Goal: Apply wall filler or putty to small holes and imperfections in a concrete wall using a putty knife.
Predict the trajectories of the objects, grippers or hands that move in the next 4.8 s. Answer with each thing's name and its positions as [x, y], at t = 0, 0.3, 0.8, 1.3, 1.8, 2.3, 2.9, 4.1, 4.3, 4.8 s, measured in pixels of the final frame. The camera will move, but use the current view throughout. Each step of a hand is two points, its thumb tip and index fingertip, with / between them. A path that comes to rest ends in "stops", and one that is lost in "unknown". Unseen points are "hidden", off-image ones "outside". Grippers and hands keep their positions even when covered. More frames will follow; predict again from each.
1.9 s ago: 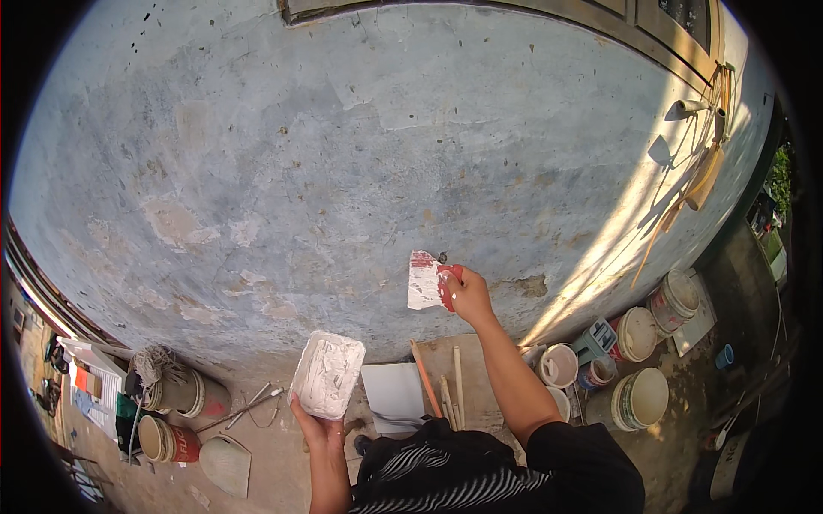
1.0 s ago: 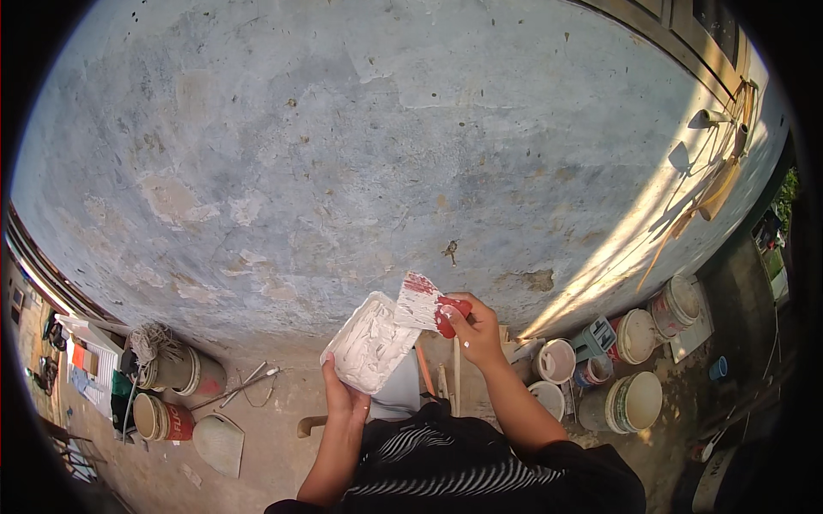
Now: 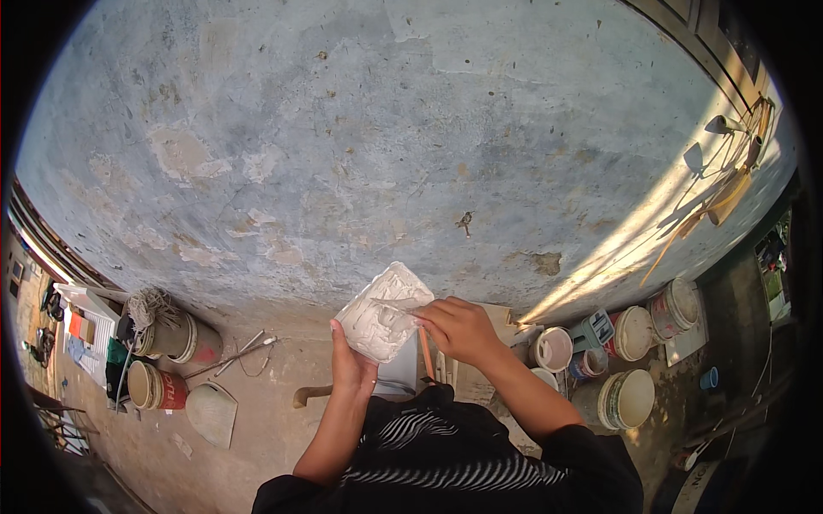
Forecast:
white rectangular tub of putty: [383, 312] [388, 317] [380, 319] [382, 319] [378, 318] [380, 319] [371, 328] [378, 329] stops
red putty knife: [404, 308] [422, 287] [426, 310] [488, 286] [482, 235] [483, 219] [490, 242] [498, 262] [476, 261] [462, 247]
left hand: [330, 320]/[361, 305] [332, 324]/[364, 309] [340, 323]/[368, 312] [329, 324]/[359, 311] [327, 324]/[356, 310] [328, 324]/[357, 312] [322, 332]/[351, 320] unknown
right hand: [429, 317]/[423, 308] [439, 300]/[435, 292] [442, 302]/[435, 304] [509, 291]/[504, 291] [507, 242]/[501, 242] [510, 225]/[505, 224] [511, 254]/[505, 251] [515, 270]/[508, 264] [494, 270]/[487, 267] [477, 259]/[473, 257]

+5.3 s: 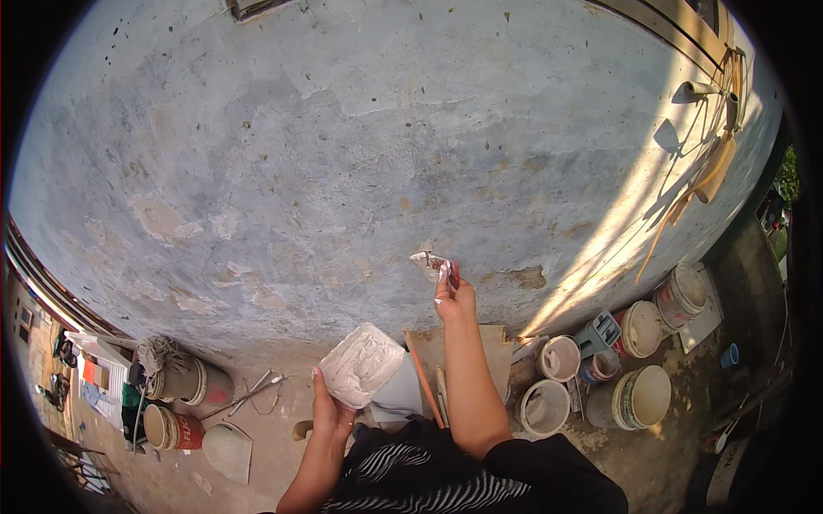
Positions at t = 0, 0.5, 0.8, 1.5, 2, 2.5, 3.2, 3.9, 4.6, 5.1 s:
white rectangular tub of putty: [361, 365] [351, 368] [349, 361] [348, 356] [352, 358] [364, 359] [342, 346] [334, 349] [341, 358] [348, 358]
red putty knife: [437, 265] [452, 265] [467, 271] [442, 276] [435, 285] [420, 268] [450, 301] [468, 275] [451, 275] [460, 289]
left hand: [312, 368]/[342, 357] [303, 375]/[331, 362] [300, 371]/[330, 355] [299, 365]/[329, 349] [303, 366]/[331, 351] [316, 360]/[346, 350] [295, 356]/[322, 340] [287, 356]/[315, 342] [292, 365]/[320, 350] [299, 366]/[329, 351]
right hand: [454, 275]/[449, 266] [465, 279]/[461, 267] [477, 288]/[475, 284] [455, 291]/[452, 283] [450, 303]/[448, 300] [441, 284]/[439, 276] [470, 311]/[469, 310] [479, 291]/[476, 284] [464, 297]/[458, 291] [465, 305]/[464, 299]

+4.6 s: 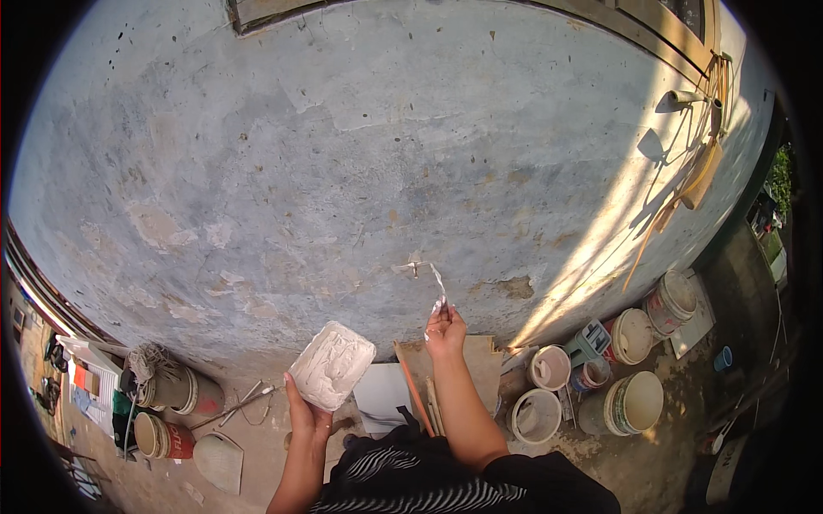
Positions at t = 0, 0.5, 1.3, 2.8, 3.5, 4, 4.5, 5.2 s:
white rectangular tub of putty: [332, 366] [339, 366] [329, 369] [328, 369] [320, 371] [317, 372] [315, 376] [306, 382]
red putty knife: [440, 285] [449, 299] [443, 289] [439, 247] [424, 302] [403, 322] [412, 297] [397, 273]
left hand: [284, 372]/[312, 358] [291, 373]/[320, 359] [280, 379]/[309, 364] [283, 379]/[310, 364] [275, 383]/[301, 366] [273, 384]/[300, 367] [271, 389]/[296, 371] [263, 397]/[286, 377]
right hand: [453, 306]/[447, 301] [454, 314]/[453, 308] [451, 300]/[450, 296] [463, 249]/[457, 249] [427, 316]/[421, 311] [406, 334]/[399, 332] [411, 316]/[408, 319] [389, 280]/[377, 281]

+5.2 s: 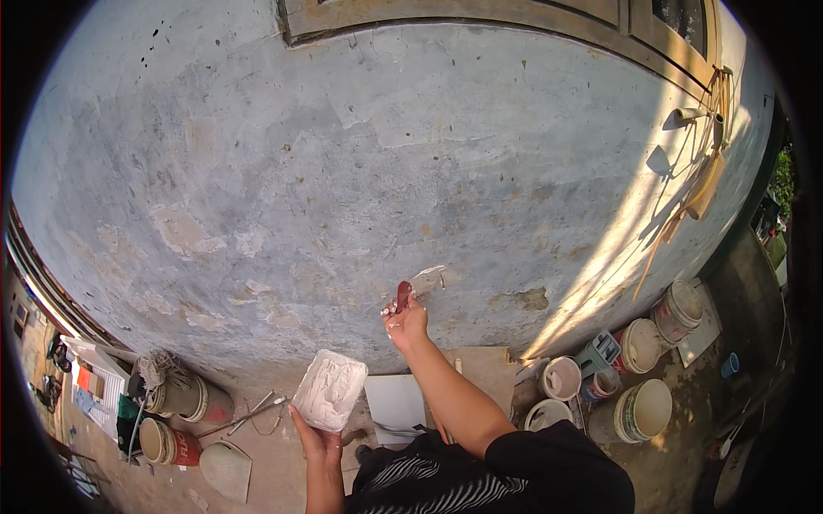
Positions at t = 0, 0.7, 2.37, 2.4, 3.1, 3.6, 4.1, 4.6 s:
red putty knife: [419, 285] [426, 295] [459, 262] [459, 262] [464, 265] [480, 309] [417, 292] [421, 325]
right hand: [412, 292]/[400, 293] [421, 305]/[411, 306] [477, 261]/[481, 265] [479, 260]/[482, 265] [485, 264]/[487, 269] [479, 325]/[474, 324] [417, 304]/[410, 304] [431, 330]/[425, 332]

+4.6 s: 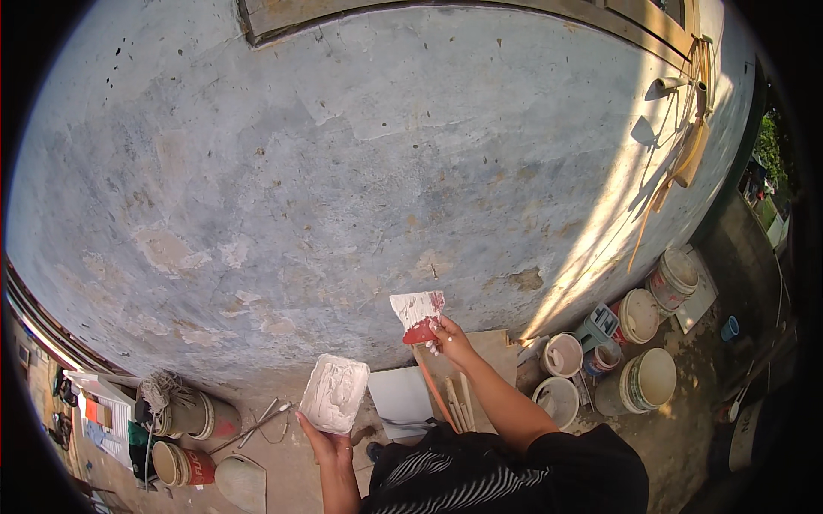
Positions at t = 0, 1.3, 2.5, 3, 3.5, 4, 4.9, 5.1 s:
white rectangular tub of putty: [334, 394] [366, 386] [353, 485] [345, 476] [350, 480] [348, 477] [323, 476] [310, 475]
red putty knife: [419, 316] [492, 331] [351, 505] [340, 500] [352, 489] [342, 493] [313, 502] [330, 490]
left hand: [294, 412]/[315, 392] [322, 399]/[348, 382] [305, 489]/[334, 473] [300, 484]/[329, 466] [306, 486]/[334, 470] [304, 483]/[331, 467] [282, 486]/[310, 468] [271, 487]/[297, 466]
right hand: [430, 321]/[424, 323] [501, 335]/[503, 339] [380, 513]/[369, 509] outside/[365, 505] [373, 499]/[375, 492] [361, 508]/[360, 498] outside/[331, 508] [340, 503]/[337, 492]

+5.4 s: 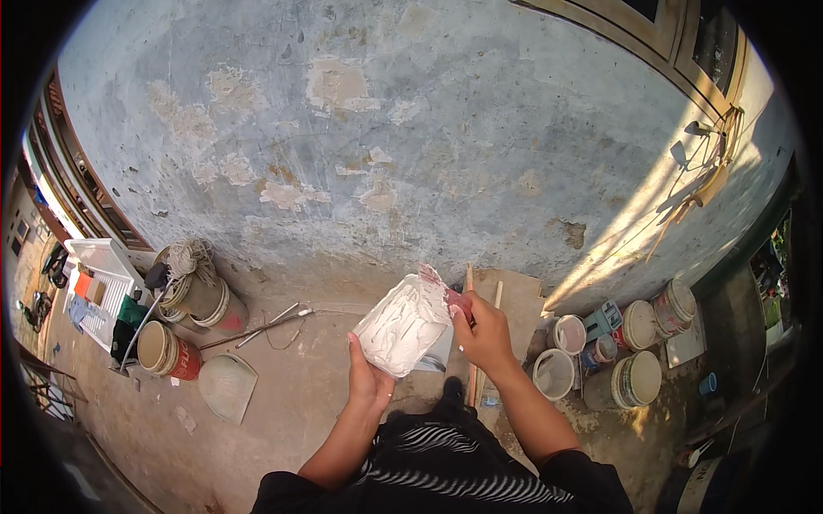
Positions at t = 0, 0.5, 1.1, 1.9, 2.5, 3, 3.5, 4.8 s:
white rectangular tub of putty: [395, 317] [397, 310] [406, 280] [419, 265] [416, 252] [421, 262] [428, 256] [448, 252]
red putty knife: [445, 290] [416, 309] [431, 280] [453, 273] [478, 258] [470, 245] [476, 258] [492, 217]
right hand: [457, 313]/[457, 308] [438, 322]/[436, 317] [451, 292]/[447, 284] [483, 275]/[465, 271] [505, 261]/[491, 256] [499, 251]/[484, 245] [501, 264]/[487, 260] [508, 222]/[501, 216]

